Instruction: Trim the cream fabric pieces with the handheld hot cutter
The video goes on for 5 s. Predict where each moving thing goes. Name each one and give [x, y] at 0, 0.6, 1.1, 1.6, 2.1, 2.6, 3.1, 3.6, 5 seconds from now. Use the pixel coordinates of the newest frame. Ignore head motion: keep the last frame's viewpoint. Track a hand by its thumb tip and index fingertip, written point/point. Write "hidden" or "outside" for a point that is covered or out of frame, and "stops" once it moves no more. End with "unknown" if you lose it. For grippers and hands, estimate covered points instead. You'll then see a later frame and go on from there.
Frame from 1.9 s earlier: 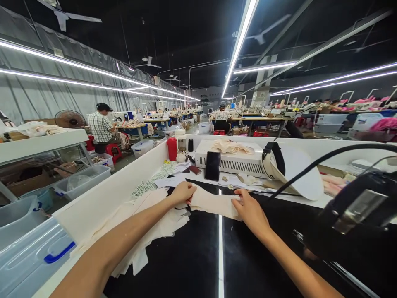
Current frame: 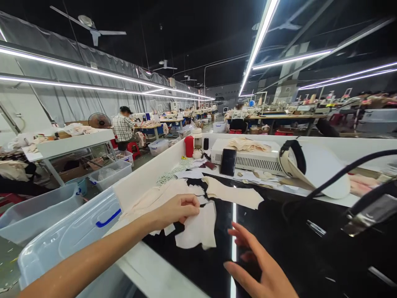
cream fabric piece: [198, 227] [207, 255] [214, 236] [212, 242] [216, 240] [213, 245] [217, 251] [220, 256] [226, 264]
black handheld hot cutter: [369, 212] [369, 212] [369, 212] [369, 212] [369, 212] [369, 212] [369, 212] [369, 212] [386, 297]
left hand: [200, 213]/[194, 212] [227, 233]/[216, 240] [222, 219]/[219, 231] outside/[246, 277] outside/[252, 278] outside/[243, 284] [235, 276]/[238, 266] [235, 278]/[245, 277] outside
right hand: [227, 255]/[228, 226] [207, 271]/[220, 282] [221, 250]/[224, 265] [256, 229]/[242, 226] [248, 249]/[235, 246] [257, 271]/[239, 265] outside/[251, 286] outside outside/[336, 264]

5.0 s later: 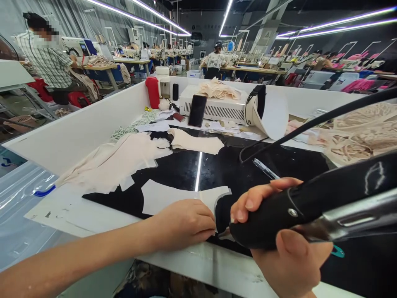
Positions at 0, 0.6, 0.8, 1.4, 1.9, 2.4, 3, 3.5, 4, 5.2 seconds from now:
cream fabric piece: [185, 201] [186, 200] [186, 199] [187, 198] [185, 199] [184, 199] [185, 199] [185, 199] [185, 200] [172, 210]
black handheld hot cutter: [319, 210] [302, 203] [301, 203] [297, 204] [290, 203] [291, 204] [292, 202] [296, 203] [295, 201] [321, 163]
left hand: [217, 229]/[215, 235] [217, 229]/[217, 232] [218, 230]/[213, 228] [211, 232]/[215, 234] [210, 235]/[214, 233] [209, 236]/[212, 234] [210, 237]/[214, 235] [210, 237]/[215, 236] [210, 236]/[214, 235] [219, 228]/[223, 220]
right hand: [282, 223]/[276, 188] [269, 217]/[269, 186] [268, 218]/[267, 185] [266, 215]/[268, 185] [263, 211]/[268, 183] [265, 210]/[271, 182] [265, 211]/[272, 181] [267, 208]/[273, 182] [264, 206]/[271, 182] [269, 167]/[279, 158]

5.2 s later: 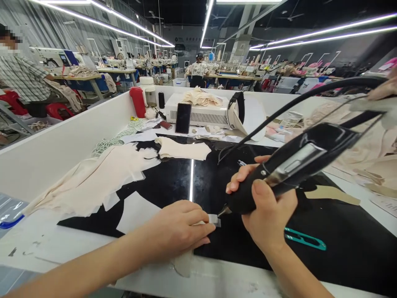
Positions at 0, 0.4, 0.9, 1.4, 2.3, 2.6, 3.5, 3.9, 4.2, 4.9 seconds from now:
black handheld hot cutter: [290, 167] [285, 168] [283, 167] [284, 168] [289, 177] [297, 179] [272, 168] [286, 169] [282, 171] [284, 179]
left hand: [211, 239]/[214, 229] [207, 233]/[213, 220] [206, 230]/[212, 218] [207, 231]/[212, 220] [203, 230]/[207, 226] [198, 229]/[202, 227] stops
right hand: [247, 174]/[257, 163] [241, 177]/[252, 163] [242, 175]/[252, 163] [236, 175]/[251, 164] [239, 185]/[251, 172] [248, 190]/[257, 175] [230, 181]/[239, 168] [244, 178]/[252, 167] [242, 179]/[249, 169] [242, 190]/[245, 176]

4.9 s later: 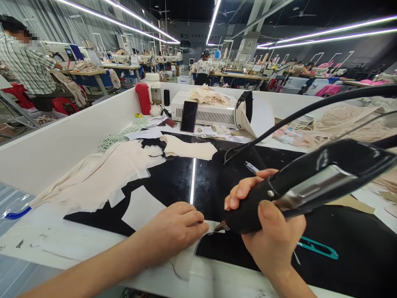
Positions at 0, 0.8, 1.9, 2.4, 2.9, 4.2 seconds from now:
black handheld hot cutter: [307, 184] [318, 199] [315, 217] [303, 214] [284, 185] [271, 184]
left hand: [201, 229]/[208, 228] [181, 232]/[198, 229] [195, 242]/[197, 229] [209, 282]/[208, 233] [210, 284]/[209, 233] [200, 276]/[201, 236]
right hand: [258, 193]/[259, 178] [262, 205]/[270, 187] [256, 214]/[268, 197] [262, 211]/[270, 191] [238, 187]/[248, 177] [229, 194]/[239, 178]

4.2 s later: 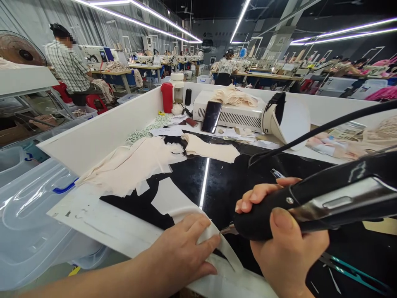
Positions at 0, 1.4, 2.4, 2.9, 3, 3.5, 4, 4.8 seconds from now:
cream fabric piece: [189, 215] [188, 214] [189, 211] [190, 211] [188, 209] stops
black handheld hot cutter: [323, 194] [307, 167] [351, 195] [349, 195] [349, 195] [347, 197] [339, 196] [334, 197]
left hand: [216, 276]/[220, 237] [195, 235]/[211, 233] [203, 218]/[205, 213] [226, 241]/[222, 248] [225, 238]/[223, 243] [220, 233]/[222, 228] [218, 234]/[224, 230] [217, 235]/[222, 228]
right hand: [267, 197]/[276, 183] [252, 175]/[268, 159] [281, 198]/[293, 182] [280, 200]/[292, 184] [280, 200]/[292, 184] [283, 203]/[293, 184] [280, 201]/[293, 183] [278, 200]/[290, 183]

